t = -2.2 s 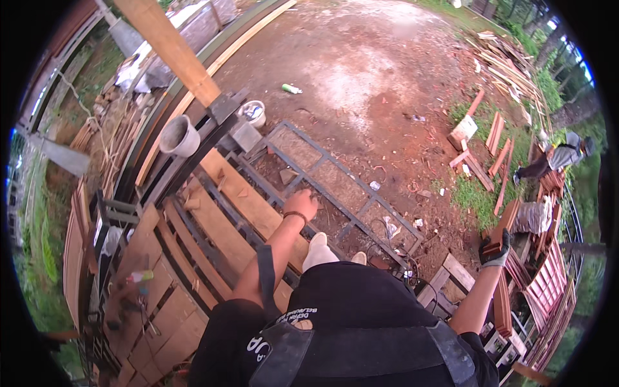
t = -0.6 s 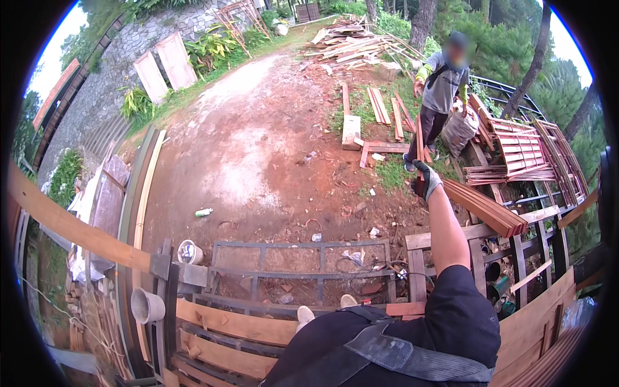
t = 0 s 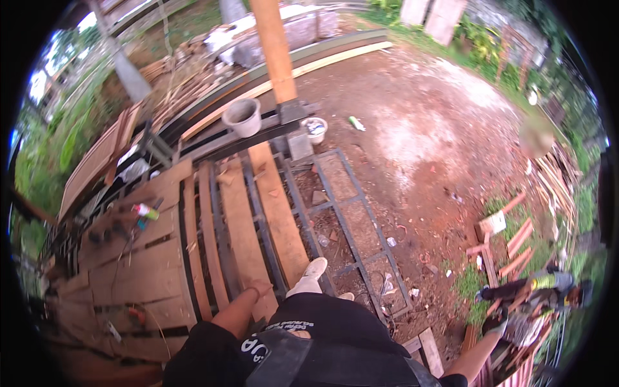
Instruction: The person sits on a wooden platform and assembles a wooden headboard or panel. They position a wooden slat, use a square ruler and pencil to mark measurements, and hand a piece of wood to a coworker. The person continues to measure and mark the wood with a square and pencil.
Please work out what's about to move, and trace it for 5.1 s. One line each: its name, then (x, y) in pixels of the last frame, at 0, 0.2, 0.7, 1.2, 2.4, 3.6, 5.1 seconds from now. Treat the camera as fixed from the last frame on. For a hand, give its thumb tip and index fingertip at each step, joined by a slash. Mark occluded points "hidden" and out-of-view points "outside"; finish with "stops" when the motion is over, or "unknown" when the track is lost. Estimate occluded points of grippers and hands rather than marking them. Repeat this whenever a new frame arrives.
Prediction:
pair of reddish wooden slats: (120, 138) (120, 138) (120, 138) (120, 138) (120, 138) (108, 137) (86, 176)
left hand: (269, 288)/(266, 288) (272, 294)/(265, 295) (273, 295)/(272, 299) (241, 307)/(245, 310) (142, 254)/(132, 259) (110, 291)/(114, 298) (88, 262)/(92, 263)
right hand: (506, 293)/(503, 294) (449, 277)/(450, 278) (357, 269)/(359, 269) (330, 213)/(334, 213) (169, 178)/(171, 179) (128, 153)/(137, 144) (84, 182)/(88, 179)

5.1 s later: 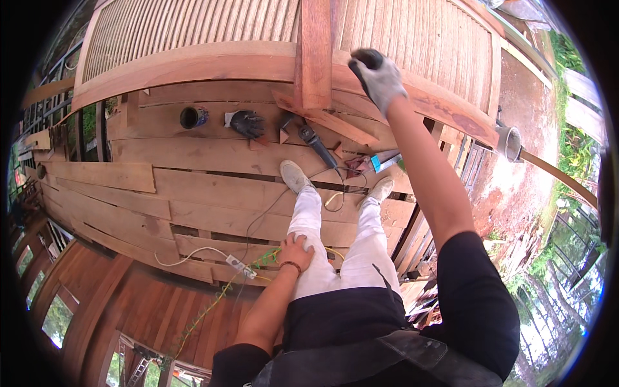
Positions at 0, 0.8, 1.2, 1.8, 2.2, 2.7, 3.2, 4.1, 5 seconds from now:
steel try square with teal handle: (386, 163) (386, 163) (386, 163) (390, 157) (376, 195) (358, 217) (350, 219) (340, 215) (342, 205)
white glue bottle with red cap and green label: (411, 172) (411, 172) (411, 172) (411, 172) (411, 172) (411, 170) (407, 169) (360, 118) (368, 123)
left hand: (312, 249)/(304, 237) (337, 233)/(327, 224) (369, 185)/(365, 179) (364, 168)/(366, 164) (351, 216)/(347, 211) (346, 248)/(342, 244) (345, 250)/(341, 246) (339, 247)/(335, 244) (334, 238)/(330, 233)
right hand: (353, 61)/(360, 53) (543, 317)/(549, 312) (428, 225)/(426, 215) (386, 230)/(385, 222) (404, 198)/(405, 201) (405, 179)/(400, 184) (407, 172)/(403, 178) (370, 129)/(371, 130) (372, 189)/(373, 193)

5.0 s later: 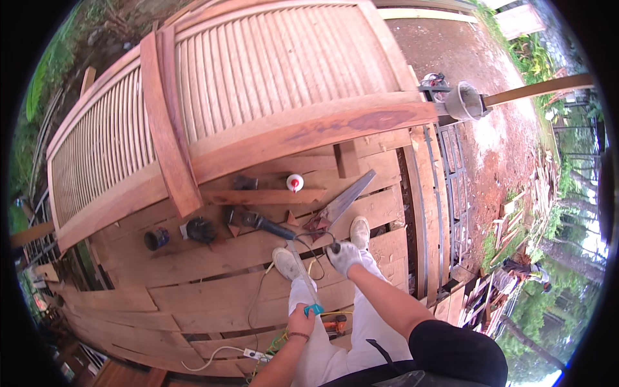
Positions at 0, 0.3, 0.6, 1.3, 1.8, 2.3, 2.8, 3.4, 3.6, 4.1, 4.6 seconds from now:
steel try square with teal handle: (303, 277) (382, 265) (469, 224) (467, 126) (436, 81) (439, 76) (439, 73) (436, 73) (434, 74) (433, 75) (428, 79)
left hand: (312, 310)/(307, 307) (335, 308)/(331, 305) (393, 285)/(391, 280) (421, 198)/(415, 175) (408, 154)/(412, 111) stops
right hand: (328, 247)/(333, 249) (356, 296)/(356, 303) (414, 277)/(405, 281) (428, 190)/(422, 187) (410, 142)/(404, 142) stops

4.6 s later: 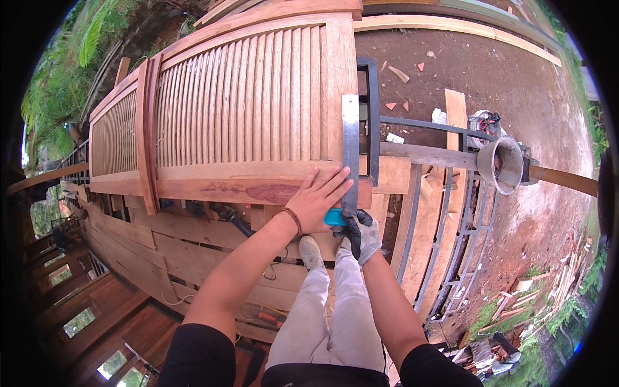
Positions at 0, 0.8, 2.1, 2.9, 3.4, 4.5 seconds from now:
steel try square with teal handle: (351, 158) (351, 158) (352, 158) (350, 159) (351, 158) (353, 178)
right hand: (345, 212)/(341, 212) (346, 211)/(343, 211) (366, 204)/(371, 198) (366, 207)/(371, 193) (378, 241)/(379, 227) (380, 108)/(374, 100)

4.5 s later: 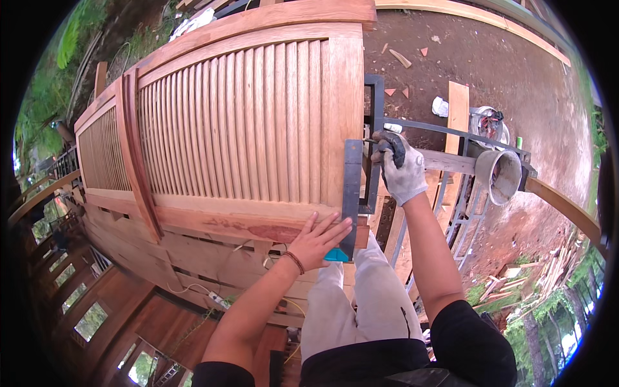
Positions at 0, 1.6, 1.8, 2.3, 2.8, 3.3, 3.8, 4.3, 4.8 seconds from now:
steel try square with teal handle: (351, 203) (353, 62) (356, 49) (354, 49) (358, 39) stops
left hand: (329, 261)/(351, 227) (327, 11)/(332, 2) (338, 1)/outside outside outside outside outside stops
right hand: (386, 147)/(381, 135) (363, 130)/(367, 117) (359, 117)/(371, 98) (361, 121)/(366, 106) (370, 105)/(370, 97) (372, 111)/(371, 104) (372, 103)/(371, 100) (363, 101)/(372, 100) (363, 105)/(372, 102)

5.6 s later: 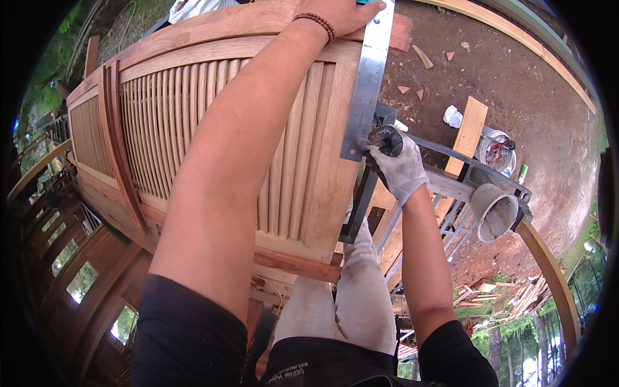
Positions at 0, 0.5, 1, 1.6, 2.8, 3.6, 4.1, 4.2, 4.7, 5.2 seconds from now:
pencil: hidden hidden hidden hidden hidden (423, 40) (398, 24) stops
right hand: (364, 148)/(375, 144) (363, 149)/(375, 147) (368, 147)/(375, 141) (362, 148)/(373, 144) (363, 144)/(374, 140) (424, 87)/(423, 61) (410, 42)/(410, 30) (410, 40)/(409, 32) (420, 117)/(421, 94) (401, 48)/(402, 36)

